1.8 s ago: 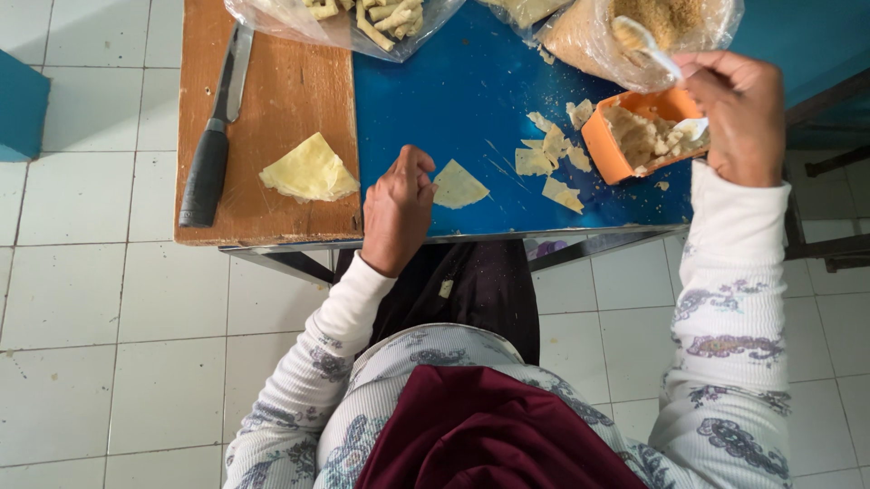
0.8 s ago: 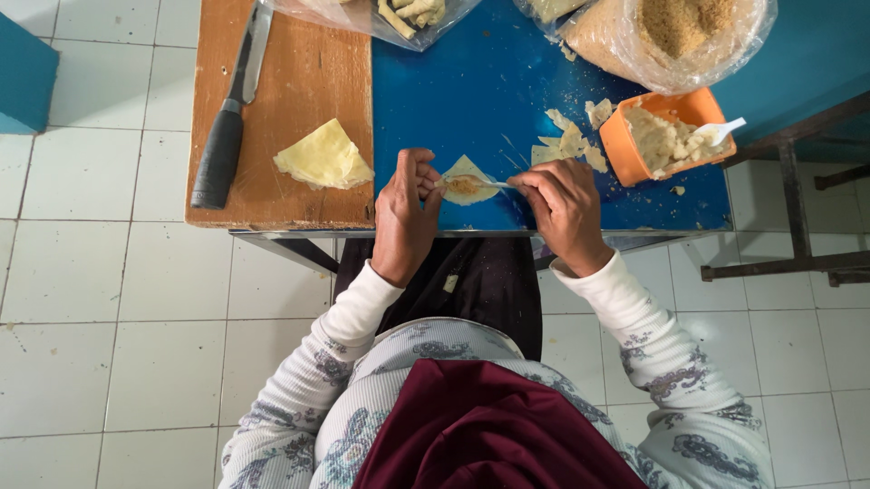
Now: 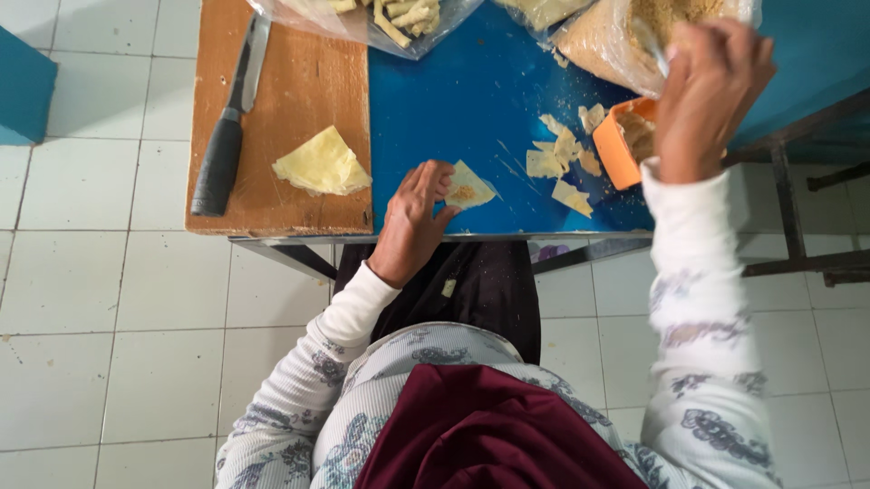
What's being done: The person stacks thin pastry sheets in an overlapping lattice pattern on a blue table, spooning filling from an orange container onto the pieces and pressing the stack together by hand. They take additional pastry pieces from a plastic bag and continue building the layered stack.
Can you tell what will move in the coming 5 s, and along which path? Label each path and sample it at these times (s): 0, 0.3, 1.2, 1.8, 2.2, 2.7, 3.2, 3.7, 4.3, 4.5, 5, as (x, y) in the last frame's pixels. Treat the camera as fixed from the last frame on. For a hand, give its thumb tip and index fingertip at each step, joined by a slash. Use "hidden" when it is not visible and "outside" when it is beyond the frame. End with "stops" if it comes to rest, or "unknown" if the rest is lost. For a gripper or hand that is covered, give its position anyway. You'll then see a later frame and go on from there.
left hand: (459, 211)/(450, 173) (457, 205)/(452, 178) (465, 213)/(456, 181) (461, 213)/(456, 189) (451, 175)/(450, 175) (459, 188)/(453, 181) (457, 176)/(451, 175) (452, 179)/(449, 171) (453, 179)/(449, 179) (456, 180)/(450, 178) (435, 187)/(447, 160)
right hand: (686, 47)/(681, 46) (501, 205)/(499, 195) (496, 189)/(496, 175) (480, 186)/(484, 183) (473, 178)/(475, 176) (464, 197)/(473, 187) (466, 189)/(473, 176) (476, 181)/(474, 172) (475, 187)/(473, 178) (478, 196)/(472, 182) (470, 184)/(467, 171)

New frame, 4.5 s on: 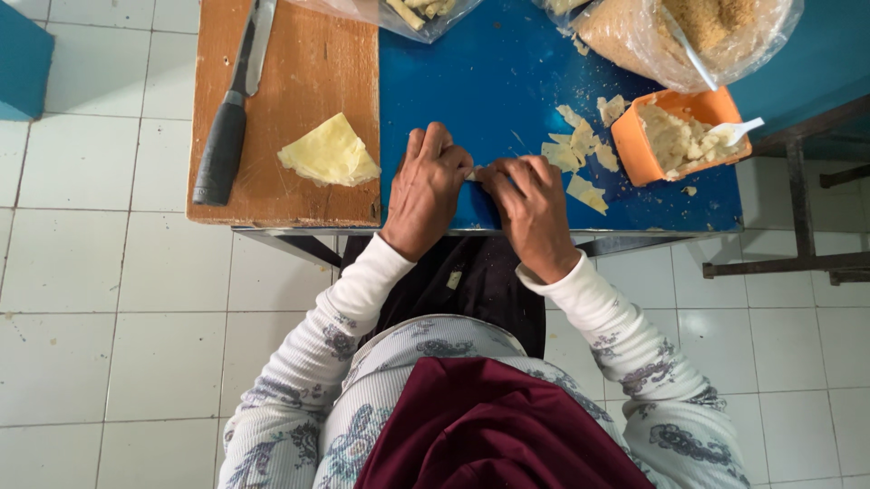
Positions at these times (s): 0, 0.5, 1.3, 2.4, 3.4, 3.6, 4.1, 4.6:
stack of yellow pastry sheets: (330, 153) (330, 153) (336, 154) (464, 149) (464, 145) (463, 140) (464, 140) (461, 147)
thin pastry sheet: hidden hidden hidden (483, 139) (496, 88) stops
left hand: (465, 170)/(460, 167) (443, 177)/(457, 150) (332, 163)/(306, 140) (473, 154)/(453, 127) (458, 158)/(444, 131) (466, 150)/(451, 126) (469, 160)/(452, 125) (466, 159)/(449, 126)
right hand: (488, 187)/(482, 173) (479, 174)/(477, 161) (505, 30)/(483, 8) (496, 150)/(490, 147) (519, 132)/(512, 112) (474, 162)/(481, 141) (482, 156)/(486, 141) (511, 141)/(503, 145)

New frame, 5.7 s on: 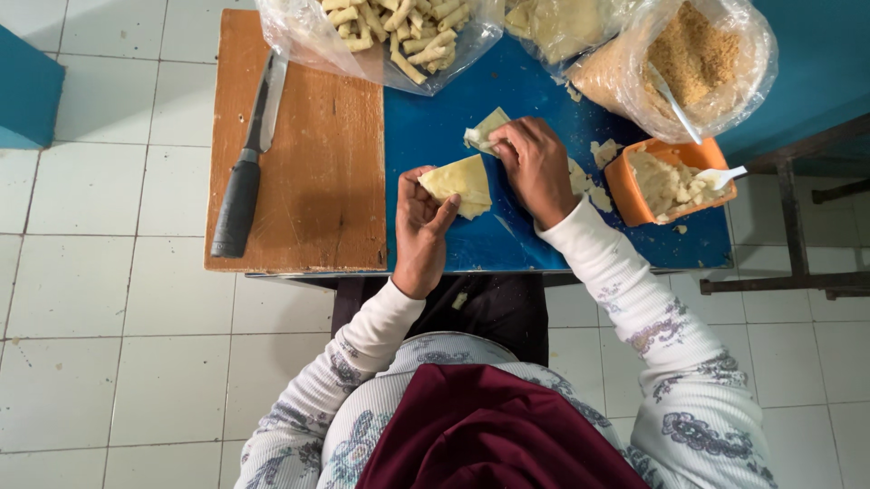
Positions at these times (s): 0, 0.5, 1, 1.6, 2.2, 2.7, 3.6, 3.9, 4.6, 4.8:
stack of yellow pastry sheets: (458, 185) (460, 183) (465, 183) (464, 187) (458, 193) (454, 196) (466, 204) (467, 191) (463, 203) (462, 201)
thin pastry sheet: hidden hidden hidden (485, 176) (530, 129) (491, 146) stops
left hand: (457, 196)/(435, 172) (459, 194)/(437, 171) (461, 194)/(443, 171) (463, 195)/(452, 181) (445, 196)/(439, 185) (444, 202)/(434, 189) (454, 207)/(447, 197) (447, 200)/(451, 191) (463, 208)/(452, 192) (470, 212)/(453, 195)
right hand: (496, 141)/(495, 137) (497, 155)/(494, 141) (539, 187)/(540, 172) (499, 177)/(499, 179) (543, 129)/(542, 127) (498, 163)/(495, 153) (594, 147)/(580, 132) (476, 214)/(483, 197) (497, 199)/(491, 205) (492, 205)/(485, 209)

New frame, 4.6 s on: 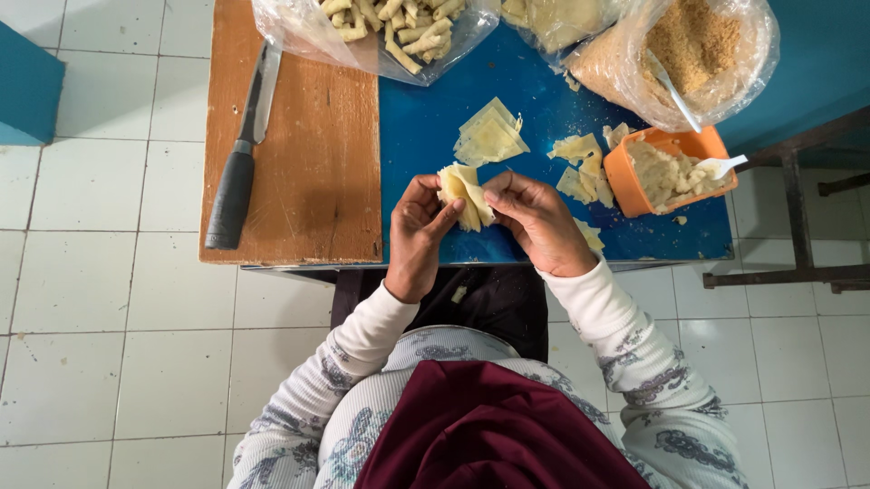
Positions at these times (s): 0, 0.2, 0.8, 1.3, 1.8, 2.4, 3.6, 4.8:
thin pastry sheet: hidden hidden hidden (475, 193) (502, 127) (493, 150) hidden hidden
left hand: (461, 201)/(450, 184) (468, 204)/(451, 188) (467, 206)/(458, 187) (459, 201)/(451, 193) (445, 197)/(431, 190) (448, 196)/(433, 191) (434, 195)/(429, 194) (462, 200)/(447, 192)
right hand: (495, 191)/(489, 198) (490, 197)/(483, 201) (482, 199)/(477, 203) (494, 193)/(487, 197) (517, 129)/(520, 129) (490, 181)/(492, 165) (500, 180)/(496, 172) (487, 200)/(483, 199)

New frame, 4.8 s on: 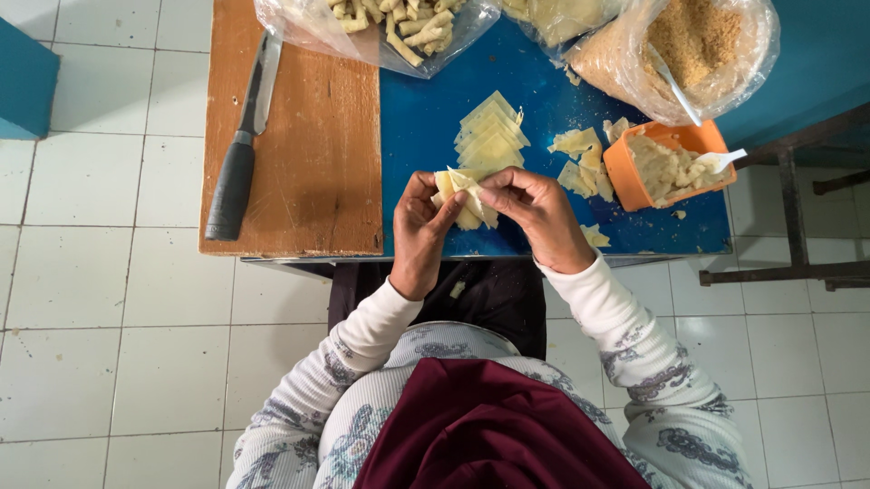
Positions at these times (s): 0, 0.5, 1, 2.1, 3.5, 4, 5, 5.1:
stack of yellow pastry sheets: (458, 198) (446, 195) (446, 196) (438, 190) (461, 208) (472, 211) (434, 202) (434, 201)
thin pastry sheet: (476, 194) (497, 160) (491, 165) hidden hidden hidden hidden hidden
left hand: (462, 194)/(447, 187) (441, 193)/(429, 188) (445, 193)/(430, 189) (426, 190)/(419, 191) (469, 208)/(456, 196) (470, 211)/(468, 200) (418, 198)/(417, 195) (419, 198)/(418, 195)
right hand: (487, 194)/(483, 194) (517, 151)/(515, 148) (494, 189)/(490, 176) (502, 198)/(494, 190) (500, 203)/(497, 207) (503, 207)/(500, 216) (502, 207)/(498, 200) (502, 213)/(499, 204)

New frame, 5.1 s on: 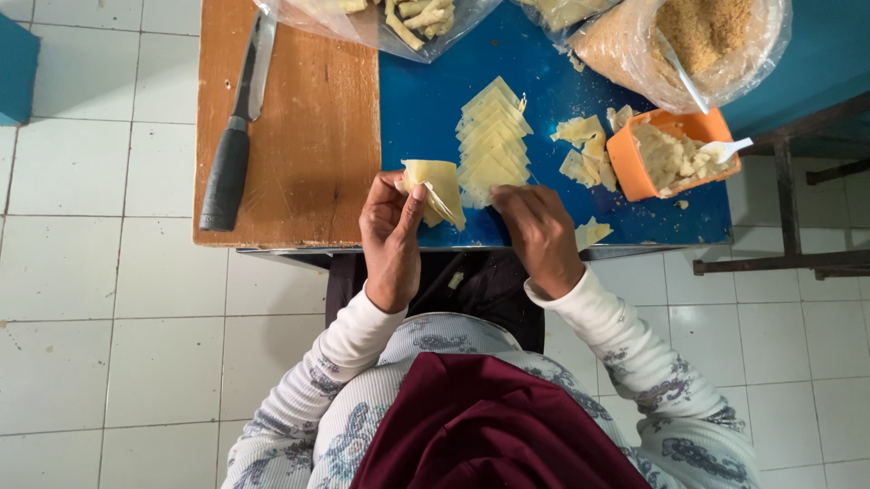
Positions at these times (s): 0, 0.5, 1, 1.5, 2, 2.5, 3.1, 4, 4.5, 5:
stack of yellow pastry sheets: (434, 190) (436, 192) (464, 193) (437, 192) (439, 191) (464, 209) (446, 199) (449, 198) (450, 203) (349, 174)
thin pastry sheet: hidden hidden hidden (512, 161) (494, 194) hidden hidden hidden hidden hidden
thin pastry sheet: hidden hidden hidden hidden hidden (483, 218) (517, 182) (494, 210) hidden hidden
thin pastry sheet: hidden hidden hidden hidden hidden hidden hidden hidden (505, 183) (489, 213)
torn pastry scrap: (591, 234) (587, 223) (586, 195) stops
left hand: (419, 188)/(417, 184) (421, 189)/(417, 185) (465, 197)/(455, 192) (420, 190)/(414, 185) (427, 188)/(417, 184) (464, 202)/(461, 197) (427, 191)/(426, 190) (438, 193)/(432, 190) (441, 195)/(424, 193) (344, 172)/(320, 130)
right hand: (502, 203)/(499, 193) (558, 233)/(566, 210) (483, 214)/(493, 201) (533, 167)/(535, 162) (491, 226)/(486, 212) (479, 210)/(480, 212) (542, 169)/(541, 167) (495, 238)/(499, 214) (522, 184)/(520, 175) (502, 233)/(495, 229)

